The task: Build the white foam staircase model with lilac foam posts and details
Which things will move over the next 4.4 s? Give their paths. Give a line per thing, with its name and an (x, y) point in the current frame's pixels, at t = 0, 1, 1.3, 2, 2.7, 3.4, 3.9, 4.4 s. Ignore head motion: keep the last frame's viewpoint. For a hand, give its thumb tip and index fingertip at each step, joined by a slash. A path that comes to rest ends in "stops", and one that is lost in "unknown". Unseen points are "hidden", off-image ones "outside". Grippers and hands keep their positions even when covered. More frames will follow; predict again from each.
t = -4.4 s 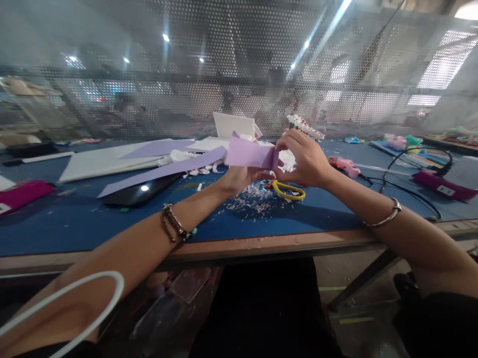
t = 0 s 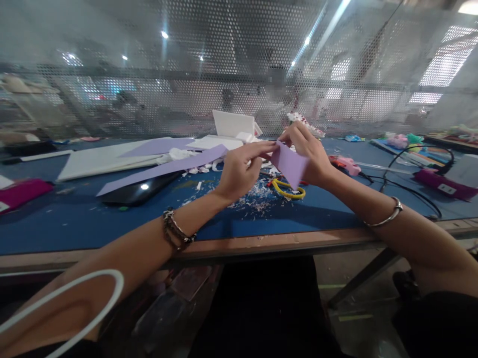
lilac foam strip: (289, 163) (272, 168) (274, 168) (271, 154) (266, 164) (267, 162) (289, 160) hidden
left hand: (261, 158)/(276, 154) (272, 170)/(277, 160) (276, 167)/(273, 157) (269, 149)/(262, 158) (272, 157)/(265, 173) (272, 160)/(260, 170) (270, 158)/(278, 164) (277, 179)/(273, 172)
right hand: (276, 156)/(280, 146) (265, 177)/(265, 164) (268, 174)/(267, 163) (270, 166)/(274, 149) (273, 173)/(272, 155) (276, 169)/(275, 156) (275, 169)/(275, 153) (273, 174)/(273, 160)

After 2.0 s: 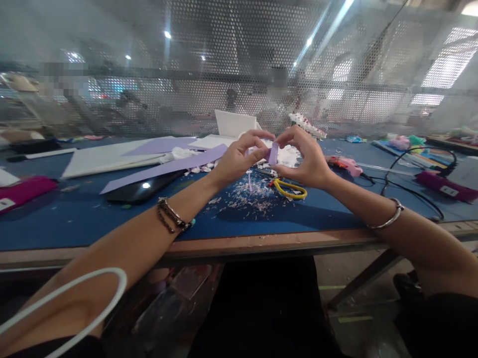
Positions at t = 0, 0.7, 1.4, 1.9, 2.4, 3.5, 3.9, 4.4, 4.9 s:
lilac foam strip: (273, 154) (268, 164) (270, 162) (291, 160) hidden (276, 156) (282, 167) hidden hidden
left hand: (272, 149)/(264, 158) (275, 157)/(267, 173) (275, 160)/(262, 170) (273, 158)/(280, 164) (279, 179)/(275, 172) (272, 157)/(274, 155) (279, 164)/(278, 165) (279, 177)/(273, 174) (281, 178)/(281, 176)
right hand: (272, 166)/(277, 149) (275, 173)/(275, 155) (278, 169)/(278, 156) (277, 169)/(278, 153) (276, 174)/(276, 160) (281, 166)/(281, 154) (275, 173)/(276, 160) (275, 177)/(272, 162) (278, 181)/(275, 176)

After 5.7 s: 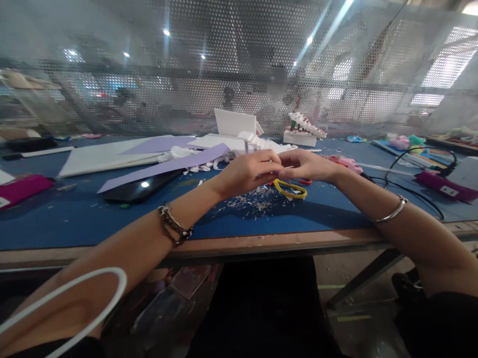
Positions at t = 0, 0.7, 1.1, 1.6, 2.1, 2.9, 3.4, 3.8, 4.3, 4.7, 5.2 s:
lilac foam strip: hidden hidden (272, 160) (266, 157) (270, 140) (272, 125) (270, 122) (271, 122) (273, 125) (268, 156) (270, 175)
left hand: (278, 175)/(282, 176) (278, 176)/(283, 173) (275, 164)/(276, 165) (264, 156)/(264, 150) (241, 144)/(244, 134) (216, 132)/(216, 123) (215, 137)/(218, 126) (218, 138)/(217, 128) (222, 135)/(223, 136) (233, 135)/(227, 136) (267, 120)/(263, 118)
right hand: (275, 178)/(273, 176) (271, 175)/(274, 175) (270, 170)/(268, 167) (276, 158)/(286, 167) (300, 142)/(309, 149) (321, 126)/(326, 134) (321, 116)/(323, 125) (324, 116)/(324, 124) (324, 120)/(324, 127) (326, 110)/(321, 108) (272, 116)/(275, 125)

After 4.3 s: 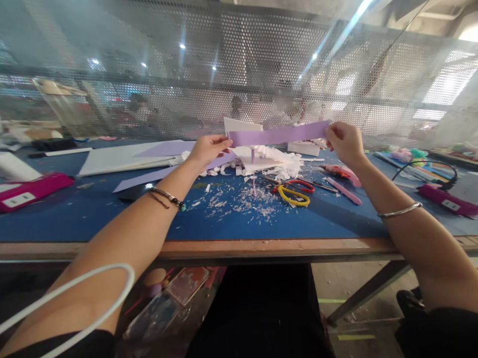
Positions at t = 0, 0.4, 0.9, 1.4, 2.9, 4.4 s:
lilac foam strip: (279, 135) (274, 164) (276, 182) (281, 183) (278, 182) (275, 184)
left hand: (231, 143)/(232, 143) (241, 144)/(236, 144) (275, 132)/(271, 130) (279, 124)/(274, 131) (284, 128)/(279, 136) (280, 129)/(279, 134)
right hand: (327, 132)/(327, 139) (330, 124)/(325, 122) (279, 129)/(282, 136) (280, 124)/(284, 128) (284, 132)/(288, 133) (284, 133)/(284, 133)

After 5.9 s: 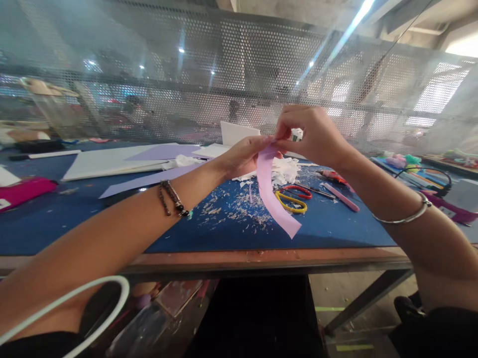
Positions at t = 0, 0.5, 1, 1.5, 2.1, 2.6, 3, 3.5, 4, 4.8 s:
lilac foam strip: (267, 193) (260, 193) (261, 195) (256, 192) (262, 192) (266, 192) (252, 182) (256, 184) (262, 189) (265, 194)
left hand: (277, 137)/(279, 154) (276, 136)/(282, 153) (271, 132)/(283, 150) (274, 129)/(282, 149) (275, 135)/(282, 154) (271, 138)/(281, 154) (271, 139)/(278, 152) (279, 142)/(283, 154) (278, 150)/(285, 166) (279, 154)/(286, 177)
right hand: (274, 143)/(278, 148) (272, 146)/(279, 152) (275, 144)/(275, 152) (276, 145)/(276, 146) (274, 150)/(277, 151) (272, 150)/(276, 155) (270, 151)/(270, 155) (273, 154)/(278, 154) (278, 161)/(281, 163) (279, 171)/(283, 171)

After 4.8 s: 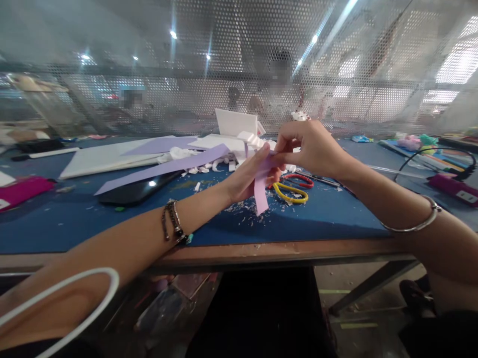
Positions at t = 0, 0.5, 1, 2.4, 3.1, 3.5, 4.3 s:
lilac foam strip: (260, 184) (259, 179) (263, 181) (269, 188) (284, 191) (292, 197) (298, 171)
left hand: (272, 139)/(282, 165) (275, 140)/(285, 162) (271, 149)/(289, 163) (275, 160)/(267, 158) (274, 163)/(270, 169) (275, 170)/(271, 170) (273, 161)/(269, 171)
right hand: (274, 158)/(279, 158) (277, 154)/(278, 159) (277, 160)/(286, 156) (277, 161)/(282, 162) (274, 162)/(277, 162) (274, 164)/(278, 169) (283, 158)/(282, 160)

